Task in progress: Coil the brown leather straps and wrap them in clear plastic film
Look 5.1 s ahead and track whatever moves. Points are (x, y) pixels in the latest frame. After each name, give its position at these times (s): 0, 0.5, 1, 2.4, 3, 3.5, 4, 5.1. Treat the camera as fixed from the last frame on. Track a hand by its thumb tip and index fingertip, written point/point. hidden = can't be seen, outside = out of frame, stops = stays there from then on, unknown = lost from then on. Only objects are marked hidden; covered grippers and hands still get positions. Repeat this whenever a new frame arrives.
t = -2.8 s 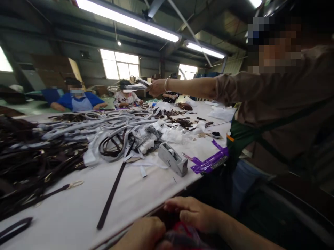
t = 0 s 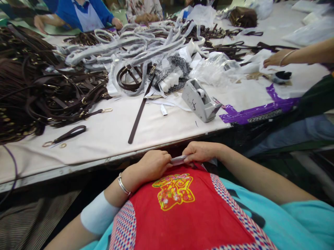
film-sleeved brown strap with clasp: (178, 160) (172, 146) (150, 130) (155, 133) (156, 129) (130, 123) (164, 146) (123, 116)
left hand: (171, 165)/(167, 166) (169, 147)/(169, 158) (125, 107)/(131, 106) (147, 123)/(150, 120) (144, 125)/(151, 138) (122, 111)/(126, 106) (161, 156)/(165, 164) (101, 106)/(118, 104)
right hand: (186, 162)/(189, 168) (180, 152)/(177, 140) (177, 159)/(178, 165) (190, 156)/(184, 166) (176, 142)/(175, 145) (180, 164)/(179, 174) (184, 131)/(185, 134) (164, 162)/(165, 162)

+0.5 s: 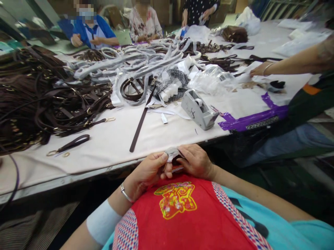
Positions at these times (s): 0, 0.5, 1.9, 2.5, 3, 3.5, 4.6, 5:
film-sleeved brown strap with clasp: (173, 154) (152, 139) (156, 142) (157, 138) (133, 133) (165, 155) (127, 127) (160, 143)
left hand: (169, 155)/(170, 166) (129, 119)/(134, 118) (148, 133)/(151, 129) (146, 135)/(153, 147) (126, 122)/(130, 117) (162, 164)/(166, 173) (109, 120)/(124, 117) (168, 154)/(166, 144)
right hand: (181, 160)/(177, 149) (178, 167)/(179, 174) (190, 164)/(184, 174) (176, 150)/(175, 153) (181, 173)/(180, 182) (183, 139)/(185, 143) (165, 171)/(166, 171) (182, 153)/(180, 167)

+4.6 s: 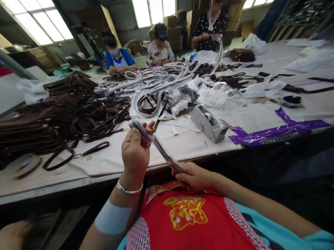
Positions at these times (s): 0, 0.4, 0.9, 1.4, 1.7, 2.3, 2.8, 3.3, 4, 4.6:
film-sleeved brown strap with clasp: (146, 135) (172, 151) (180, 170) (169, 157) (171, 162) (186, 184) (179, 182) (180, 185) (173, 174) (164, 170)
small white paper strip: hidden hidden hidden hidden hidden hidden hidden hidden (175, 122) (163, 115)
left hand: (136, 128)/(146, 127) (179, 162)/(177, 153) (177, 177)/(174, 187) (159, 150)/(166, 163) (158, 153)/(171, 167) (184, 188)/(187, 192) (172, 191)/(180, 191) (179, 185)/(183, 191) (167, 180)/(176, 182) (157, 175)/(166, 177)
right hand: (176, 178)/(177, 179) (193, 162)/(191, 175) (189, 163)/(189, 165) (177, 165)/(170, 171) (178, 162)/(176, 166) (188, 192)/(185, 180) (200, 174)/(196, 163) (180, 191)/(184, 181) (178, 126)/(177, 127) (163, 114)/(164, 117)

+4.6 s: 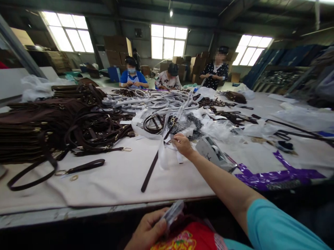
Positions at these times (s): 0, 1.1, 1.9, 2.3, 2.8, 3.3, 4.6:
film-sleeved brown strap with clasp: (173, 213) (187, 196) (191, 200) (191, 218) (190, 221) (192, 227) (194, 238)
small white paper strip: (173, 141) (192, 198) (187, 197) (193, 216) (193, 222) (195, 227) (197, 238)
left hand: (166, 222)/(174, 224) (188, 201)/(185, 206) (191, 209)/(188, 216) (201, 233)/(200, 231) (197, 230)/(196, 237) (199, 239)/(199, 239) (201, 248)/outside
right hand: (172, 140)/(172, 143) (191, 201)/(192, 199) (202, 220)/(197, 220) (198, 224)/(192, 213) (195, 218)/(194, 225) (193, 221)/(193, 224) (197, 237)/(194, 236)

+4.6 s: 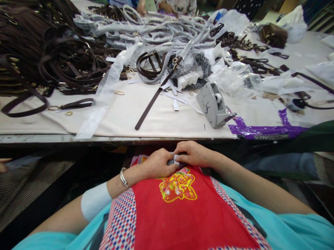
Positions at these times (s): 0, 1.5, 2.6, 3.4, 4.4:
film-sleeved brown strap with clasp: (174, 160) (188, 141) (175, 129) (171, 127) (181, 128)
small white paper strip: (176, 160) (183, 143) (175, 133) (175, 133) (178, 127)
left hand: (178, 165)/(174, 167) (188, 145)/(185, 149) (175, 135)/(175, 137) (176, 138)/(174, 139) (178, 128)/(180, 137)
right hand: (176, 159)/(174, 159) (233, 105)/(230, 110) (206, 133)/(204, 137) (176, 131)/(182, 139) (181, 129)/(180, 137)

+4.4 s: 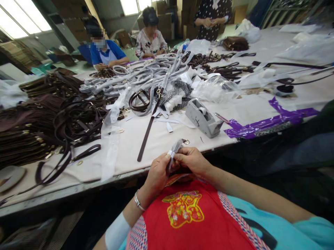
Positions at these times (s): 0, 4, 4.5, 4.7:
long film-sleeved brown strap: hidden (149, 135) outside (307, 167)
right hand: (173, 156)/(176, 162) (162, 51)/(156, 52) (329, 87)/(321, 78) (307, 174)/(291, 166)

